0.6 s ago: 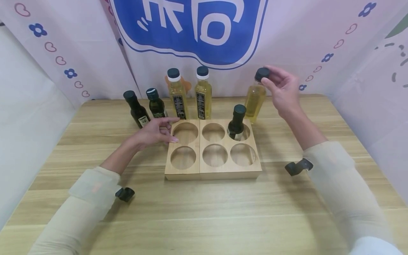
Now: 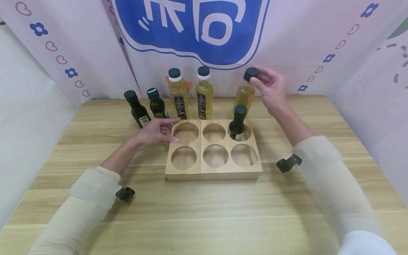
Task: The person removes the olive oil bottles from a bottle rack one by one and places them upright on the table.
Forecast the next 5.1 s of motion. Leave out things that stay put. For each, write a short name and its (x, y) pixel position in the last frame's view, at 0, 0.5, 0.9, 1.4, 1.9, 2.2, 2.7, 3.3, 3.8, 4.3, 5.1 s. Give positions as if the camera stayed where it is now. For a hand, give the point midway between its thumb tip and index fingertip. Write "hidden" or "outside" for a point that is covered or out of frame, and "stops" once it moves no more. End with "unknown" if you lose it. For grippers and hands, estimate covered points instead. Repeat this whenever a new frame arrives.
clear bottle of yellow olive oil with dark cap: (245, 96) (238, 95) (234, 95) stops
right hand: (245, 74) (236, 75) (231, 75) (231, 74) (235, 73) (242, 74) (250, 83) (243, 107) (235, 113) stops

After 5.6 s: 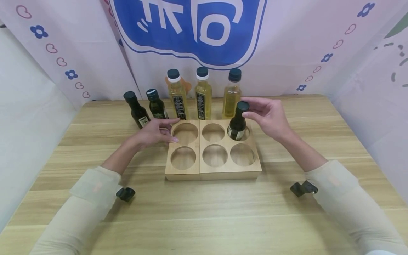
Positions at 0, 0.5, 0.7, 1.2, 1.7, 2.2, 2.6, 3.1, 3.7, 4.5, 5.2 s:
small dark green olive oil bottle: (238, 122) (239, 120) (239, 119) (241, 115) (245, 110) (251, 105) (255, 101) (260, 98) (261, 96) (254, 103) (252, 106)
right hand: (237, 108) (239, 105) (240, 103) (242, 99) (247, 92) (253, 85) (258, 81) (263, 78) (263, 77) (254, 88) (252, 91)

